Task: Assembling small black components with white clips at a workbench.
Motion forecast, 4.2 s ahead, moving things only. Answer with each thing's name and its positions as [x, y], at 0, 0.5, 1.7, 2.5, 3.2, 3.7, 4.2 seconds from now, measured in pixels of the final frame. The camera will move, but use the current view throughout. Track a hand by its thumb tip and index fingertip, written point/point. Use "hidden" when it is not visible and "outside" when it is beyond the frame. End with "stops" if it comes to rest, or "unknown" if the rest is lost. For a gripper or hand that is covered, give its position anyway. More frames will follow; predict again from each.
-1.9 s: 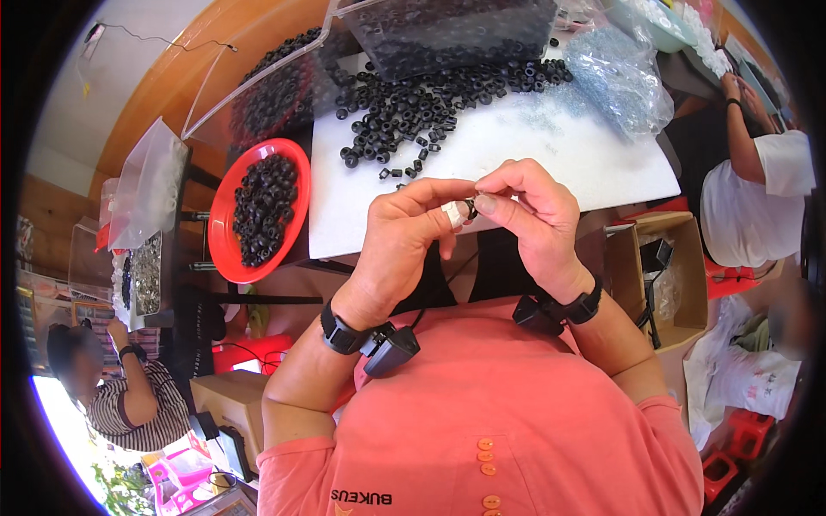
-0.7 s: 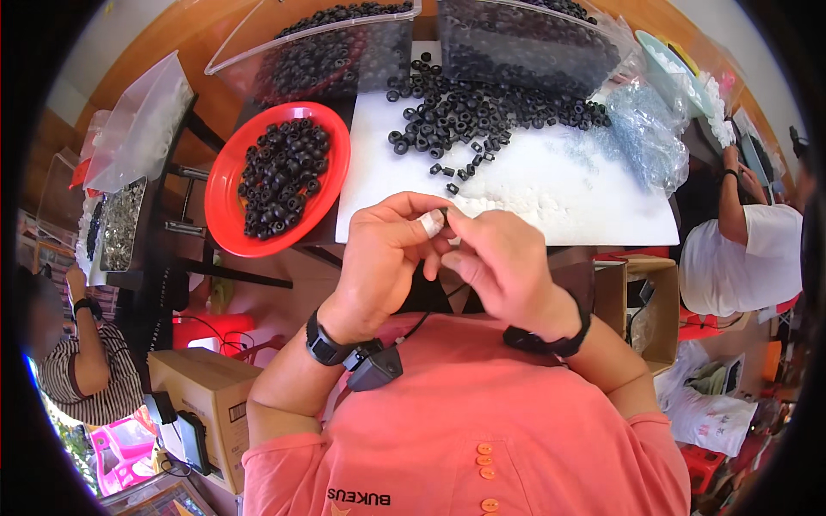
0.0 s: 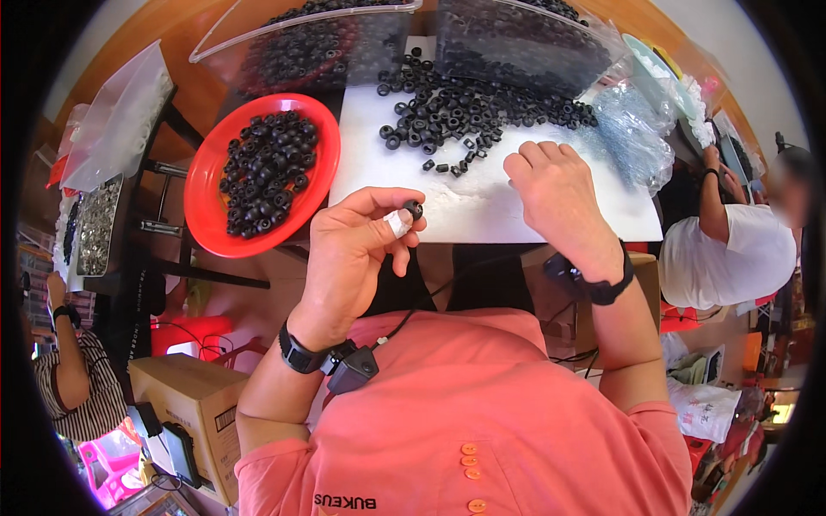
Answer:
round black plastic bead: [413, 209] [485, 199] [480, 190] [480, 199] [482, 201] [493, 202] [486, 215]
left hand: [406, 212]/[419, 195] [477, 201]/[488, 190] [473, 191]/[479, 183] [471, 196]/[476, 189] [473, 198]/[479, 192] [483, 198]/[490, 207] [480, 208]/[484, 215]
right hand: [519, 185]/[515, 178] [516, 175]/[518, 172] [495, 185]/[500, 179] [497, 202]/[504, 194] [487, 215]/[503, 210] [488, 205]/[511, 202] [478, 217]/[503, 213]

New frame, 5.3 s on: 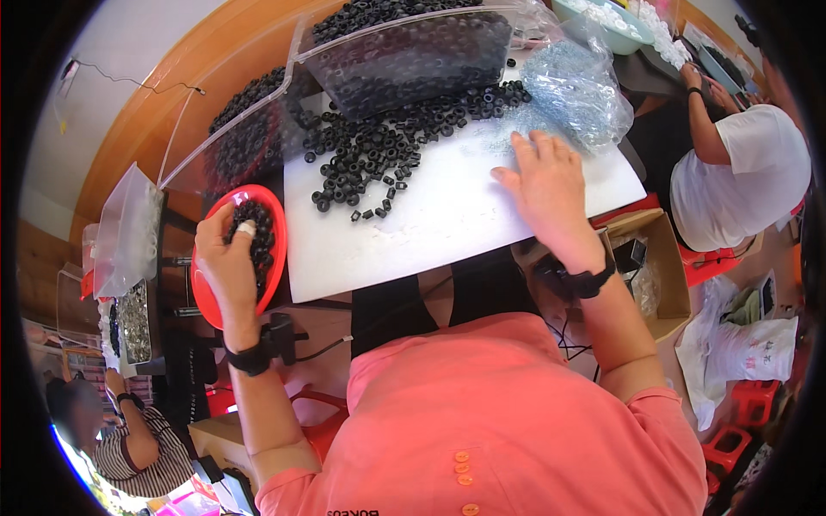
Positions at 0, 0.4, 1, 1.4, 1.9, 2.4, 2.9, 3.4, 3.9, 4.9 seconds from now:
left hand: [251, 222]/[241, 205] [462, 215]/[452, 143] [523, 198]/[517, 129] [508, 232]/[503, 167] [484, 274]/[478, 212] [451, 294]/[440, 233] [394, 301]/[389, 261] [384, 299]/[381, 263] [354, 251]/[353, 237] [346, 203]/[356, 191]
right hand: [501, 171]/[518, 138] [470, 179]/[488, 135] [520, 173]/[531, 128] [519, 184]/[514, 150] [514, 186]/[516, 157] [495, 177]/[491, 149] [469, 175]/[460, 154] [492, 170]/[482, 157] [462, 203]/[454, 194] [400, 247]/[402, 243]

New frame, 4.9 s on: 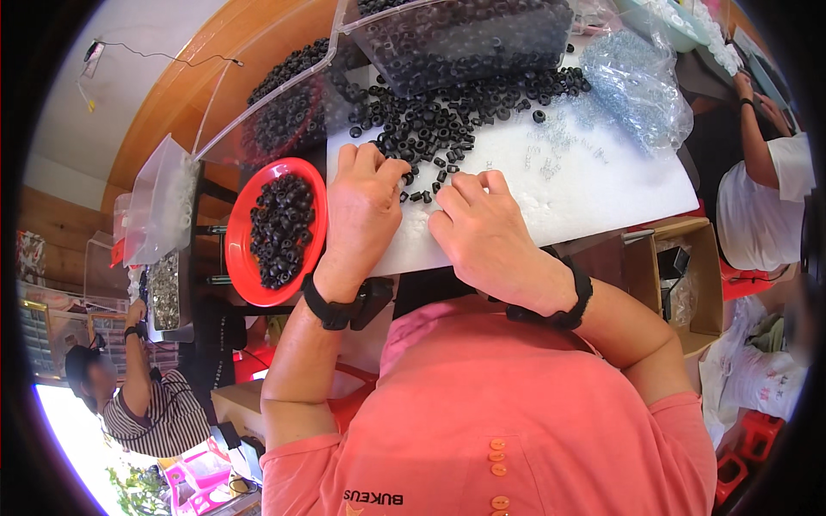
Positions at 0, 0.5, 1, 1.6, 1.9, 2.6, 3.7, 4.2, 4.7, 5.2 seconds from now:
round black plastic bead: hidden [405, 180] [443, 229] [393, 222] [385, 219] [396, 223] [453, 217] stops
small black plastic plunger: hidden hidden hidden hidden hidden hidden [475, 199] [457, 203] stops
left hand: [393, 182]/[404, 171] [400, 189]/[399, 179] [440, 237]/[445, 218] [388, 230]/[392, 214] [378, 227]/[385, 205] [389, 232]/[394, 211] [445, 223]/[456, 205] stops
right hand: [447, 233]/[449, 229] [462, 221]/[457, 215] [459, 226]/[458, 222] [524, 188]/[517, 178] [439, 198]/[434, 192] [512, 226]/[507, 222] [487, 202]/[486, 193] [468, 205]/[464, 200] [460, 208]/[463, 202] [476, 215]/[469, 207]

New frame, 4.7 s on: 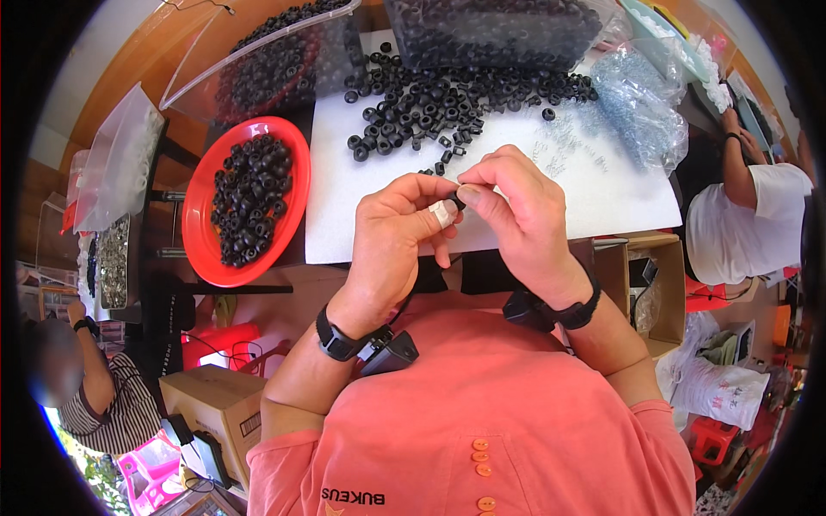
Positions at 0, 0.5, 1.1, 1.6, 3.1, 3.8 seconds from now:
left hand: [451, 202]/[457, 193] [449, 203]/[455, 195] [448, 201]/[454, 192] [453, 212]/[460, 223] [447, 236]/[475, 217] [449, 225]/[468, 204]
right hand: [465, 194]/[473, 187] [481, 203]/[478, 193] [449, 221]/[464, 214] [451, 224]/[474, 209] [468, 238]/[488, 220] [487, 207]/[492, 205]

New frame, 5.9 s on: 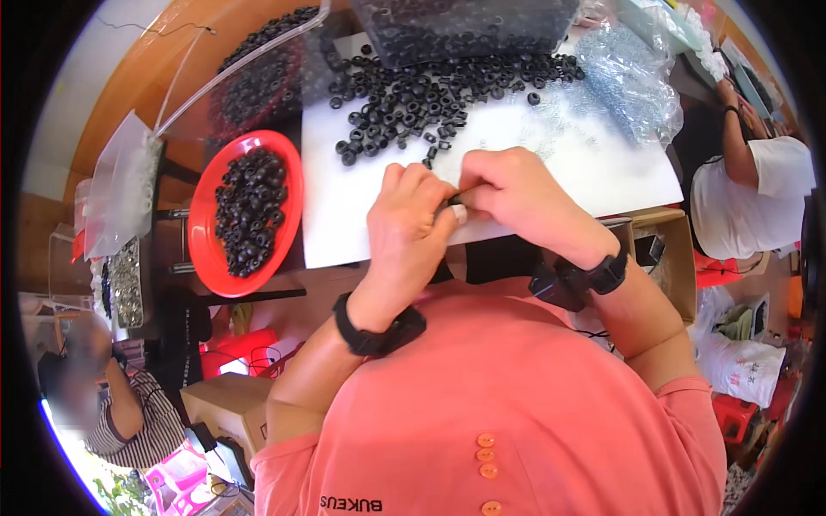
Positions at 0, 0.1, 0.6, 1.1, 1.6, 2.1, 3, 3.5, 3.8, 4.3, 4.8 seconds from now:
red plastic plate: [245, 213] [245, 213] [248, 213] [208, 268] [126, 108] [136, 94] [126, 77] [244, 215] [252, 210] [253, 202] [253, 202]
round black plastic bead: [453, 201] [428, 201] hidden hidden hidden hidden hidden hidden hidden hidden hidden
left hand: [453, 209]/[452, 199] [424, 211]/[414, 203] [211, 266]/[188, 265] [179, 329]/[182, 306] [75, 156]/[70, 156] [88, 106]/[80, 116] [75, 113]/[72, 112] [181, 254]/[181, 252] [200, 247]/[187, 240] [406, 469]/[401, 445] outside/[189, 48]
right hand: [470, 202]/[466, 202] [474, 195]/[476, 194] [495, 199]/[489, 194] [494, 206]/[492, 201] [497, 208]/[495, 202] [498, 211]/[497, 205] [501, 217]/[498, 209] [501, 212]/[496, 205] [508, 215]/[504, 206] [512, 144]/[505, 137] [488, 149]/[480, 144]

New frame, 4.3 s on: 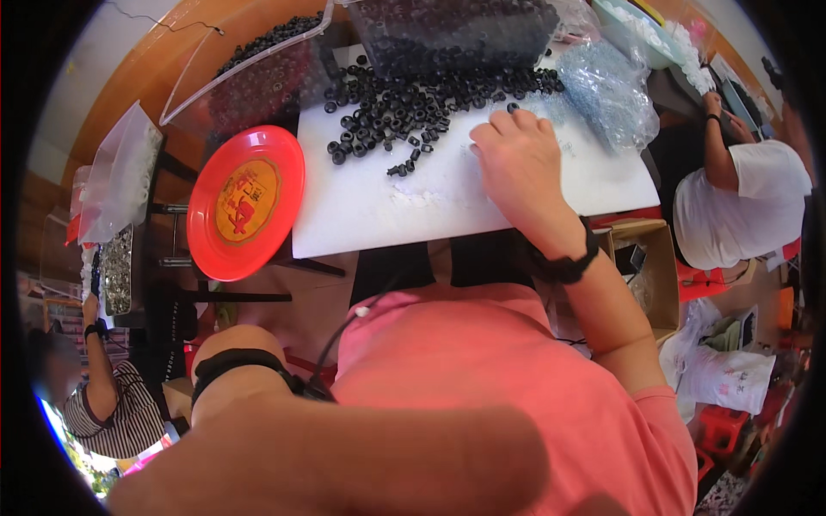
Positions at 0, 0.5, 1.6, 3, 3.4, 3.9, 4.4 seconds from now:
left hand: [365, 444]/[359, 419] [246, 514]/[194, 58] unknown
right hand: [484, 153]/[478, 146] [461, 159]/[453, 153] [465, 186]/[462, 177] [465, 173]/[464, 167] [456, 180]/[460, 174] [473, 180]/[473, 176] [460, 181]/[464, 173]

